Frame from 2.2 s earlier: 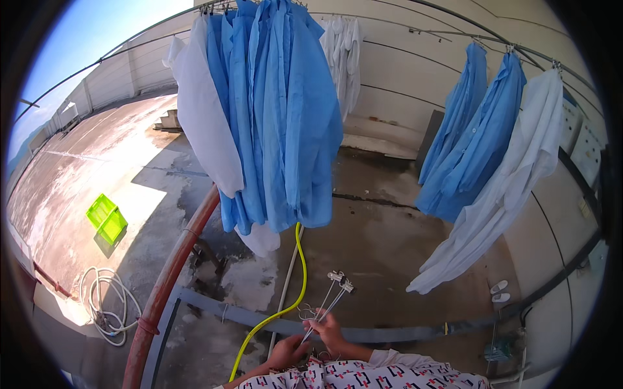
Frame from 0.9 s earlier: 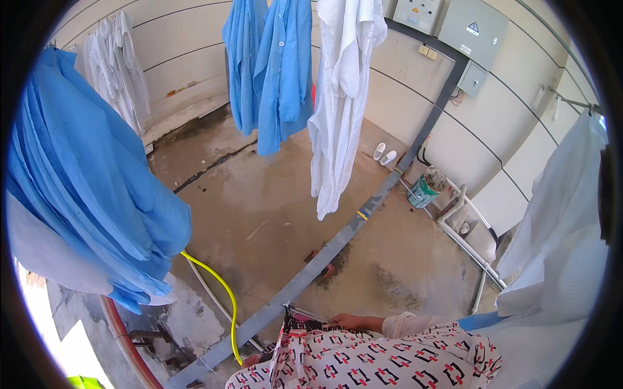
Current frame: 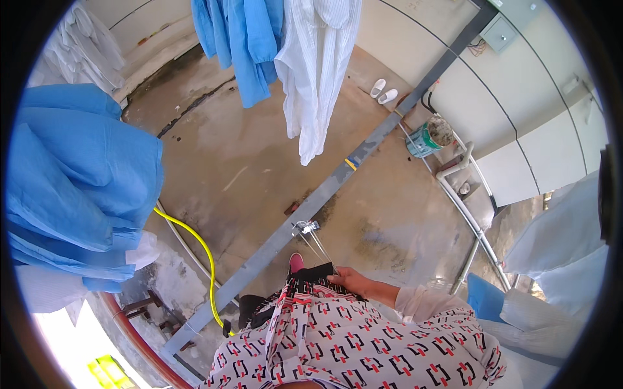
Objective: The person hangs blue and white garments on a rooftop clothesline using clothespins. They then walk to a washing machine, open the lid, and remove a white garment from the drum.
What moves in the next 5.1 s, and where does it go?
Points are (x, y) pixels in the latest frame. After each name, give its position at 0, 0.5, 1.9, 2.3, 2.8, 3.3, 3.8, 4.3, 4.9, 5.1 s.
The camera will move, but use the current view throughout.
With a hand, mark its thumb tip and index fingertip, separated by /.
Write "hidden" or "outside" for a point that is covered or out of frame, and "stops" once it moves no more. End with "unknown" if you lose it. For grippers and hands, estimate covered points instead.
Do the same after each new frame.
bunch of metal clip hangers: (315, 245) (305, 261) (168, 115) (125, 111) (102, 114) (64, 127) (53, 152) (52, 162) stops
left hand: (241, 328)/(243, 333) (235, 324)/(236, 327) (157, 140)/(159, 143) (123, 126)/(124, 126) (95, 141)/(95, 137) (61, 153)/(58, 160) (49, 110)/(42, 131) unknown
right hand: (327, 279)/(322, 279) (332, 264)/(335, 260) (180, 112)/(185, 114) (134, 99)/(135, 101) (109, 108)/(108, 110) (68, 130)/(66, 137) (59, 154)/(63, 153) (58, 163)/(62, 160) stops

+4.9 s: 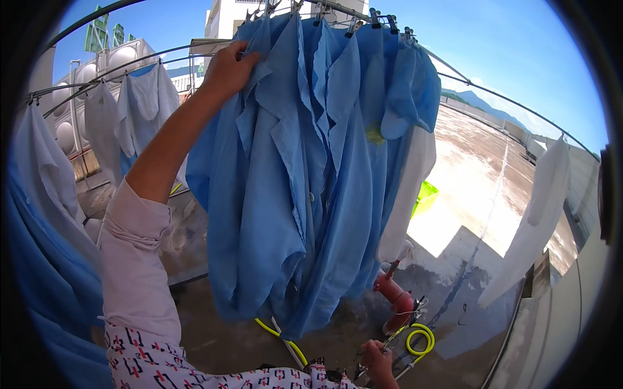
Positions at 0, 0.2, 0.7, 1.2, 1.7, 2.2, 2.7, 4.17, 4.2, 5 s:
bunch of metal clip hangers: (395, 334) (397, 333) (385, 341) (393, 360) (394, 358) (401, 340) (488, 85) (433, 43) (433, 44) (441, 49)
blue work shirt with yellow logo: (373, 170) (373, 170) (373, 170) (373, 170) (373, 170) (351, 171) (342, 160) (345, 159) (346, 160) (333, 163)
left hand: (259, 57)/(248, 43) (226, 51)/(219, 41) (339, 103)/(354, 89) (330, 107)/(342, 94) (306, 125)/(303, 112) (369, 45)/(333, 35) (356, 48)/(355, 26) (372, 48)/(375, 45) (371, 48)/(374, 45) (347, 48)/(351, 55)
right hand: (371, 342)/(364, 348) (371, 343)/(365, 349) (361, 349)/(353, 356) (371, 366)/(364, 371) (372, 366)/(364, 372) (378, 349)/(371, 355) (447, 93)/(446, 94) (385, 17)/(388, 15) (384, 16)/(388, 15) outside

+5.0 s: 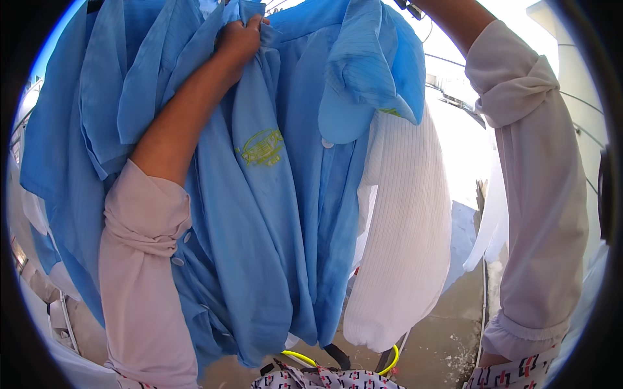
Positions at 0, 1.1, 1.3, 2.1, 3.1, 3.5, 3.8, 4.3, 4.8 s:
bunch of metal clip hangers: (409, 8) (331, 58) (336, 44) (440, 148) (460, 341) (475, 351) (340, 352) outside hidden
blue work shirt with yellow logo: (273, 190) (271, 206) (268, 212) (313, 346) outside hidden hidden hidden hidden
single metal clip hanger: hidden (265, 18) (258, 4) (249, 192) (74, 343) outside (146, 387) hidden hidden
left hand: (261, 18)/(264, 28) (281, 47)/(283, 47) (279, 31)/(290, 31) (414, 294)/(374, 252) outside/(144, 387) unknown
right hand: outside (284, 38)/(286, 44) (291, 34)/(296, 45) (397, 253)/(377, 251) (300, 369)/(313, 361) (405, 367)/(383, 364) (279, 378)/(274, 371) outside unknown

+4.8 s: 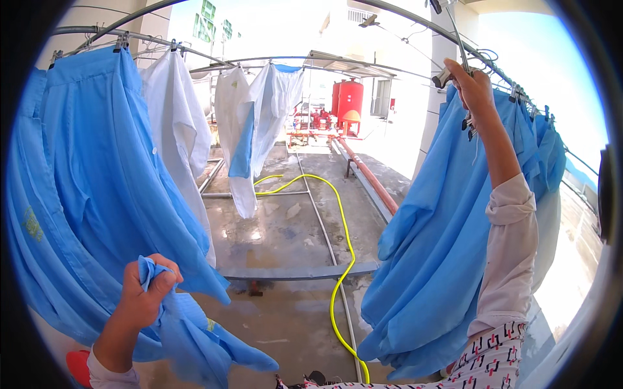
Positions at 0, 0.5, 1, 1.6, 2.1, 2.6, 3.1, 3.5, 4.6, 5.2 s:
bunch of metal clip hangers: (461, 53) (475, 35) (464, 132) (246, 274) (277, 231) (169, 385) hidden hidden hidden hidden
blue work shirt with yellow logo: (195, 336) (227, 337) (227, 347) (213, 340) (233, 358) outside hidden hidden hidden hidden
single metal clip hanger: (406, 41) (420, 31) (411, 47) hidden hidden hidden hidden hidden hidden hidden
left hand: (174, 273)/(177, 280) (184, 271)/(186, 279) (181, 275)/(187, 279) (202, 293)/(199, 276) (203, 376)/(200, 374) unknown
right hand: (447, 63)/(452, 83) (452, 36)/(466, 54) (419, 141)/(403, 142) (235, 310)/(242, 314) (246, 295)/(253, 295) outside unknown

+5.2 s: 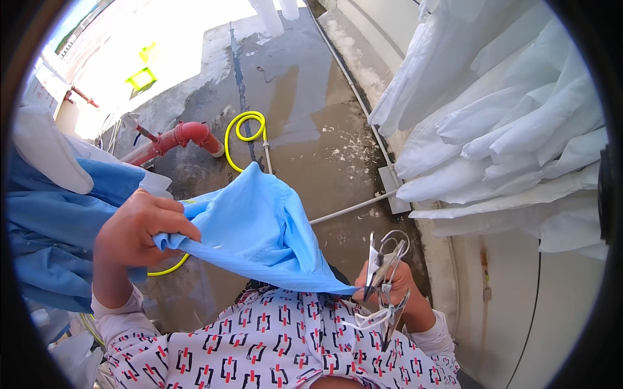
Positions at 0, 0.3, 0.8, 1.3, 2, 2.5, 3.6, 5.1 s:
bunch of metal clip hangers: (386, 287) (437, 209) (399, 81) outside outside outside hidden hidden
blue work shirt with yellow logo: (258, 233) (158, 179) (202, 59) outside outside outside outside outside
left hand: (182, 252)/(194, 241) (56, 91)/(75, 61) outside outside outside outside unknown
right hand: (356, 297)/(360, 287) (395, 234)/(394, 236) (368, 97)/(362, 98) (347, 5)/(343, 8) outside outside unknown

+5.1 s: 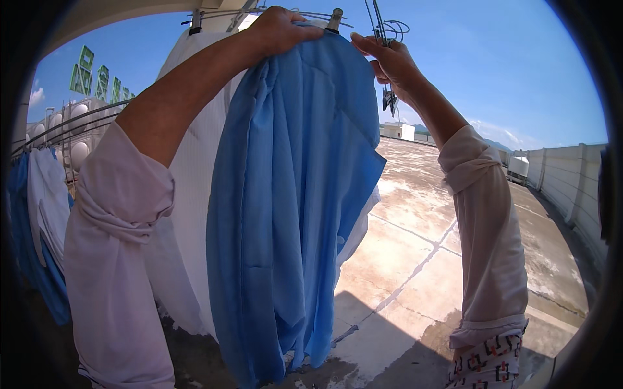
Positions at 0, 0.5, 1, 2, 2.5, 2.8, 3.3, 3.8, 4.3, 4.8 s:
bunch of metal clip hangers: (383, 34) (375, 17) (375, 21) (382, 50) (409, 100) (408, 115) (304, 1) (317, 4) outside (303, 7)
blue work shirt with yellow logo: (292, 194) (293, 204) (283, 208) (256, 210) (266, 222) (258, 218) (190, 191) (169, 191) (214, 178) (220, 175)
left hand: (323, 32)/(304, 26) (332, 34)/(311, 28) (325, 33)/(309, 29) (309, 39)/(293, 17) (263, 137)/(249, 83) (213, 128)/(217, 124) (147, 70)/(147, 64) (159, 9)/(162, 7) (191, 8)/(195, 18) (201, 27)/(199, 36)
right hand: (352, 38)/(353, 52) (346, 11)/(350, 32) (343, 13)/(346, 31) (355, 46)/(349, 59) (372, 93)/(351, 105) (363, 108)/(337, 120) (273, 1)/(277, 3) (280, 12)/(291, 16) outside outside

